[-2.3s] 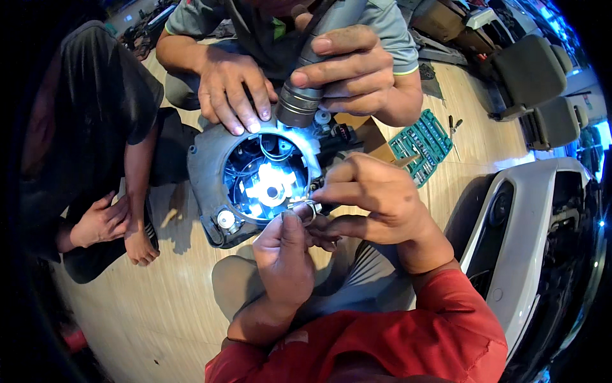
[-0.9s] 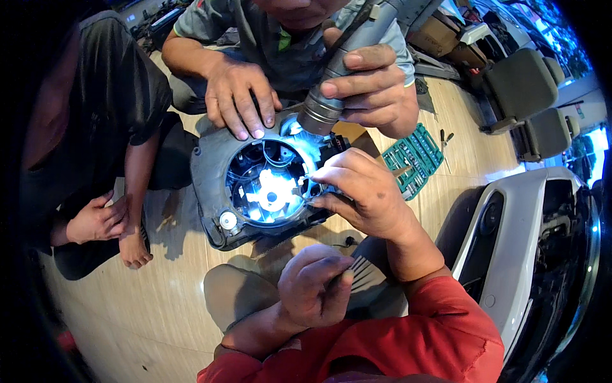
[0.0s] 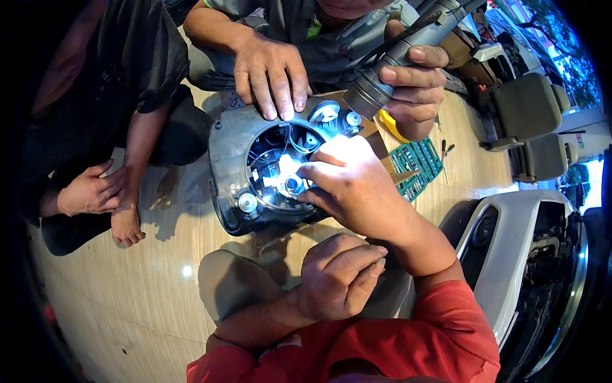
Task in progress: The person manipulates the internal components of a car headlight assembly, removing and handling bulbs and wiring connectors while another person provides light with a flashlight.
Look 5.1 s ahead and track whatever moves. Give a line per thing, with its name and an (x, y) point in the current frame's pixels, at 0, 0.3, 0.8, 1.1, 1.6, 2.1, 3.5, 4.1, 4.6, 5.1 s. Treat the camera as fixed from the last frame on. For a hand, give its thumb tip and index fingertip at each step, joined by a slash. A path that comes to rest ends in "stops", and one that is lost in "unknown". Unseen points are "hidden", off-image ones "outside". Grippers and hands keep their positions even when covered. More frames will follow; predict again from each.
left hand: (381, 263)/(383, 250) (382, 264)/(384, 252) (384, 266)/(385, 254) (383, 266)/(384, 253) (383, 266)/(385, 253) (371, 259)/(376, 250) (274, 186)/(277, 180) (276, 191)/(284, 176) (271, 187)/(275, 178) (264, 182)/(268, 178)
right hand: (309, 197)/(312, 179) (307, 188)/(312, 182) (305, 183)/(308, 177) (306, 187)/(310, 173) (311, 185)/(317, 172) (368, 165)/(371, 156) (356, 170)/(358, 161) (353, 179)/(357, 169) stops

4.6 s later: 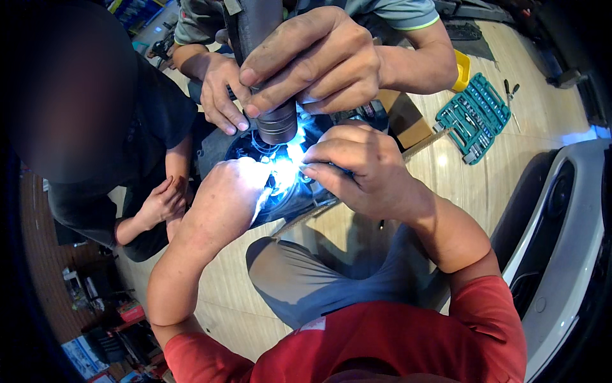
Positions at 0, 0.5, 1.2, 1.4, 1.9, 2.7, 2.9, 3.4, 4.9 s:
metal bulb retainer ring: hidden hidden (244, 188) (231, 198) (383, 195) (373, 182) (375, 179) (377, 186) (381, 168)
left hand: (259, 189)/(264, 179) (249, 187)/(254, 182) (236, 188)/(241, 175) (231, 196)/(230, 175) (371, 198)/(388, 182) (370, 186)/(377, 179) (372, 187)/(376, 182) (369, 185)/(375, 182) (359, 186)/(366, 166)
right hand: (313, 173)/(313, 160) (310, 176)/(311, 164) (308, 178)/(307, 167) (311, 178)/(309, 166) (392, 196)/(376, 176) (389, 180)/(380, 164) (388, 178)/(380, 165) (393, 184)/(386, 176) (397, 164)/(392, 167)

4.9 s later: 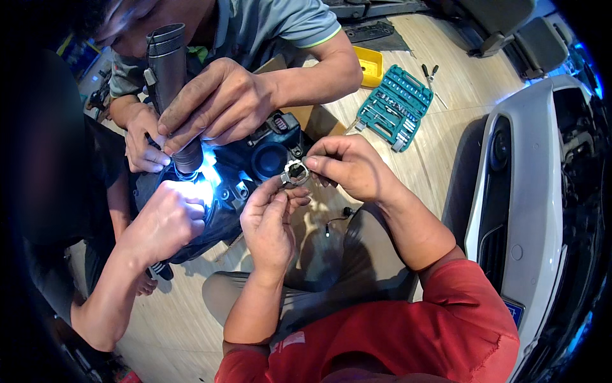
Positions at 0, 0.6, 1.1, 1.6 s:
metal bulb retainer ring: (295, 172) (294, 177) (298, 185) hidden
left hand: (279, 194)/(283, 175) (289, 191)/(286, 179) (289, 197)/(282, 189) (310, 233)/(312, 226)
right hand: (308, 164)/(306, 169) (310, 177)/(305, 172) (316, 195)/(310, 179) (343, 233)/(340, 222)

